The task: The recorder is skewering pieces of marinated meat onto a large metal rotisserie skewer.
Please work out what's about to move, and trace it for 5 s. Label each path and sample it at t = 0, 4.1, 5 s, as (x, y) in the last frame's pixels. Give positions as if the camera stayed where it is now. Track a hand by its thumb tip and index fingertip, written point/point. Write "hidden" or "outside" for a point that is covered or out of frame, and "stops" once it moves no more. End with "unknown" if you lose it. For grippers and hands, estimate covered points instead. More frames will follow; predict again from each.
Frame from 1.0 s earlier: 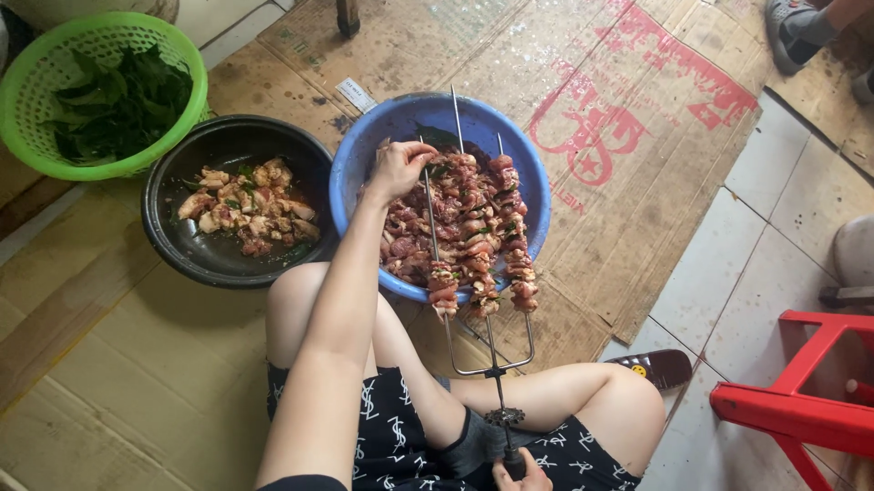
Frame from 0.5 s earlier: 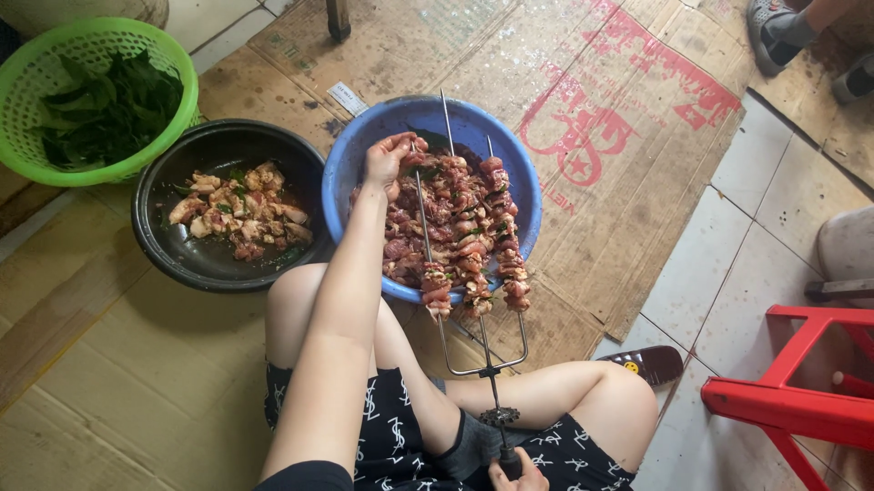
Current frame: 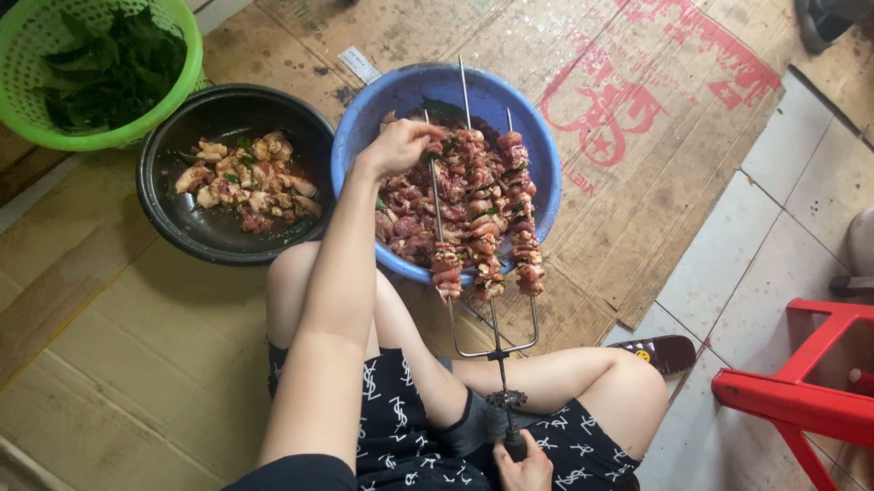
three-pronged metal rotisserie skewer: (488, 270) hidden (470, 262)
small marinated meat piece: hidden (291, 102) (415, 115)
left hand: (419, 140)/(442, 139) (282, 84)/(288, 80) (413, 98)/(424, 104)

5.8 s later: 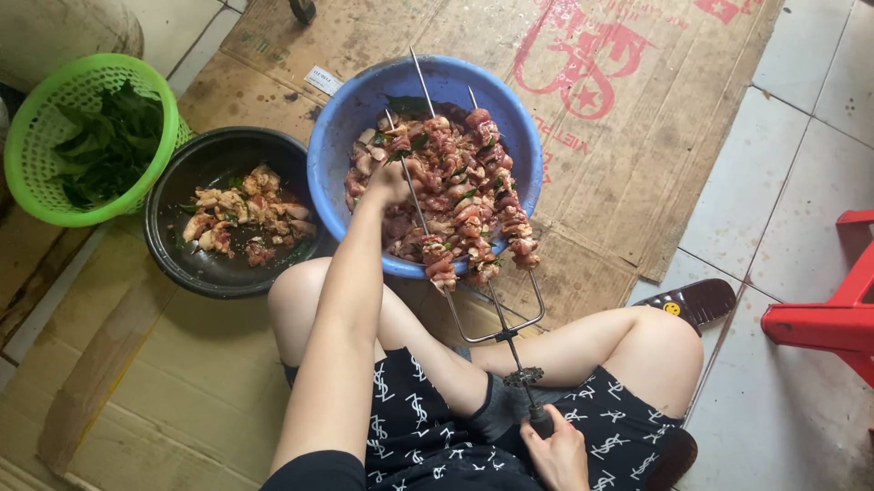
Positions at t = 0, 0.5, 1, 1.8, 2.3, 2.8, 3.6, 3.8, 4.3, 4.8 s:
reddish marinated meat piece: hidden (381, 106) (392, 104) (399, 112) (406, 134) hidden hidden hidden hidden hidden
pink marinated meat piece: hidden hidden hidden hidden hidden (396, 123) (403, 115) (416, 129) (408, 133) hidden
left hand: (417, 180)/(411, 162) (380, 111)/(387, 101) (382, 96)/(389, 90) (394, 99)/(401, 93) (390, 125)/(385, 119) (387, 112)/(398, 112) (395, 103)/(409, 104) (398, 120)/(417, 120) (410, 143)/(418, 134) (390, 115)/(392, 106)

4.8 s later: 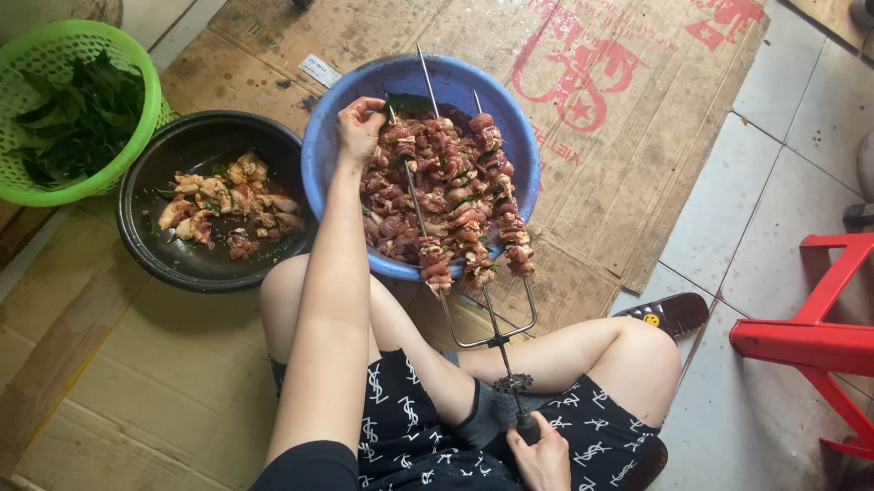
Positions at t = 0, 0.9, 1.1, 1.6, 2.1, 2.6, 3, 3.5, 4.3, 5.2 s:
small dark leaf piece: (384, 109) (395, 127) (395, 127) (395, 127) (395, 127) hidden hidden hidden hidden hidden
reddish marinated meat piece: hidden hidden hidden hidden (375, 137) (388, 107) (399, 112) (389, 109) (395, 106) (399, 135)
left hand: (382, 114)/(385, 106) (383, 123)/(386, 120) (370, 150)/(368, 148) (390, 187)/(386, 173) (376, 132)/(379, 130) (381, 102)/(387, 91) (397, 108)/(405, 101) (383, 101)/(389, 95) (382, 99)/(394, 93) (383, 163)/(393, 157)

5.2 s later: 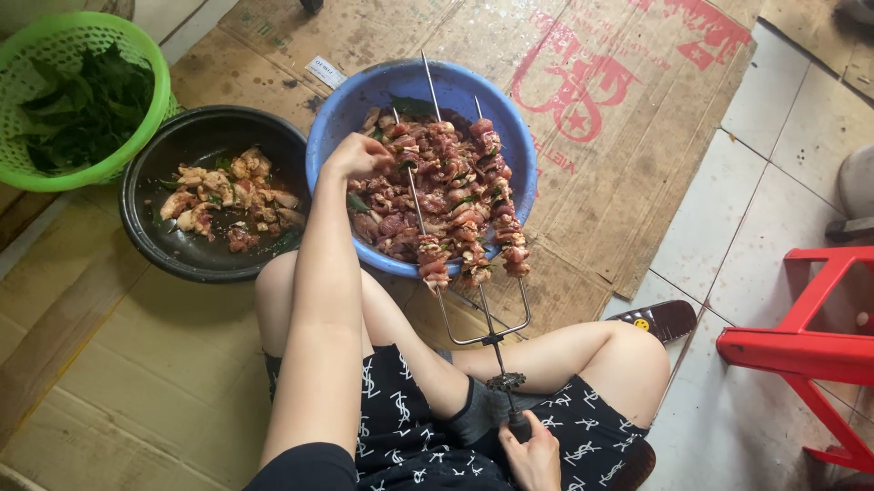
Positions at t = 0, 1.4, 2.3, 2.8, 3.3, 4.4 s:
left hand: (384, 160)/(394, 155) (372, 127)/(381, 126) (400, 161)/(397, 150) (404, 162)/(388, 141) (396, 105)/(400, 93) (367, 167)/(368, 164)

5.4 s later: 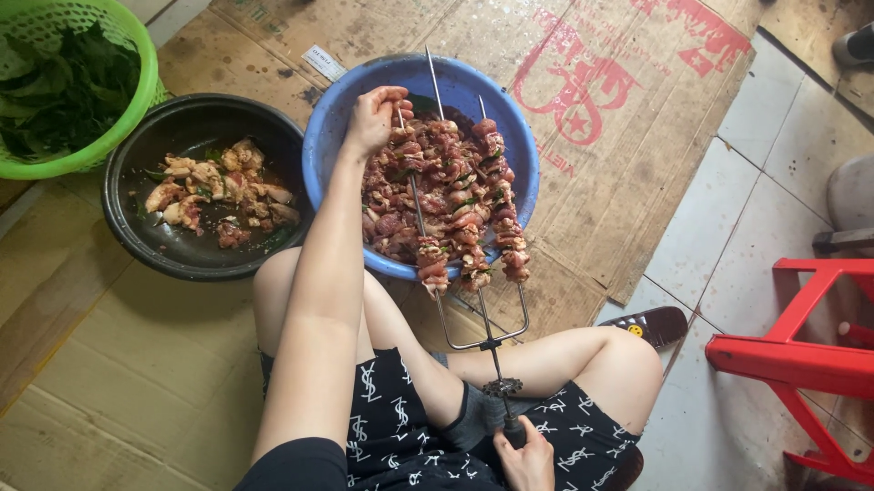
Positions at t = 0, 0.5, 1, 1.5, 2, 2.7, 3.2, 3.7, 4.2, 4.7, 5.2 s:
three-pronged metal rotisserie skewer: (472, 262) (474, 261) (474, 260) (487, 221) (484, 184) (489, 258) (482, 253) stops
large dark green leaf: (422, 104) (422, 104) (422, 104) (422, 104) (422, 104) (402, 90) (387, 81) (389, 89) (390, 98) (392, 106) (400, 91)
left hand: (392, 99)/(406, 92) (396, 94)/(410, 95) (390, 109)/(400, 103) (421, 111)/(436, 126) (404, 109)/(432, 113) (405, 103)/(410, 102) (393, 93)/(388, 88) (390, 138)/(380, 141) (394, 131)/(382, 138) (381, 100)/(391, 95) (394, 89)/(394, 74)
right hand: (498, 430)/(508, 427) (498, 429)/(507, 427) (497, 429)/(505, 428) (499, 398)/(513, 397) (484, 360)/(499, 360) (512, 429)/(520, 420) (495, 422)/(504, 415) stops

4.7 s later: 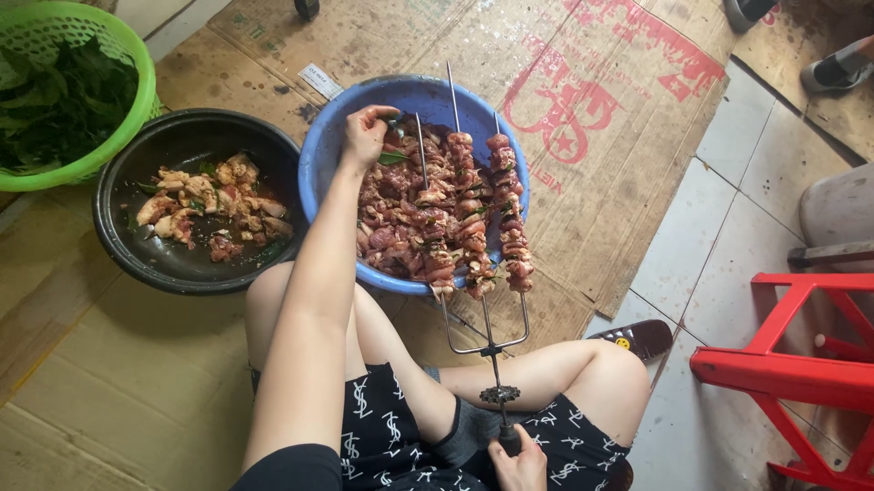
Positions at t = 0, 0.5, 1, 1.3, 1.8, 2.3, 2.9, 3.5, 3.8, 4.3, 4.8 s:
large dark green leaf: (393, 121) (402, 107) (424, 105) (424, 112) (407, 106) (417, 103) (408, 109) (425, 141) (426, 159) stops
left hand: (384, 116)/(394, 111) (397, 105)/(397, 90) (416, 103)/(426, 96) (415, 106)/(427, 101) (408, 104)/(406, 95) (413, 97)/(417, 95) (407, 102)/(407, 92) (416, 123)/(428, 127) (400, 138)/(405, 139) (362, 186)/(357, 179) (398, 120)/(400, 127)

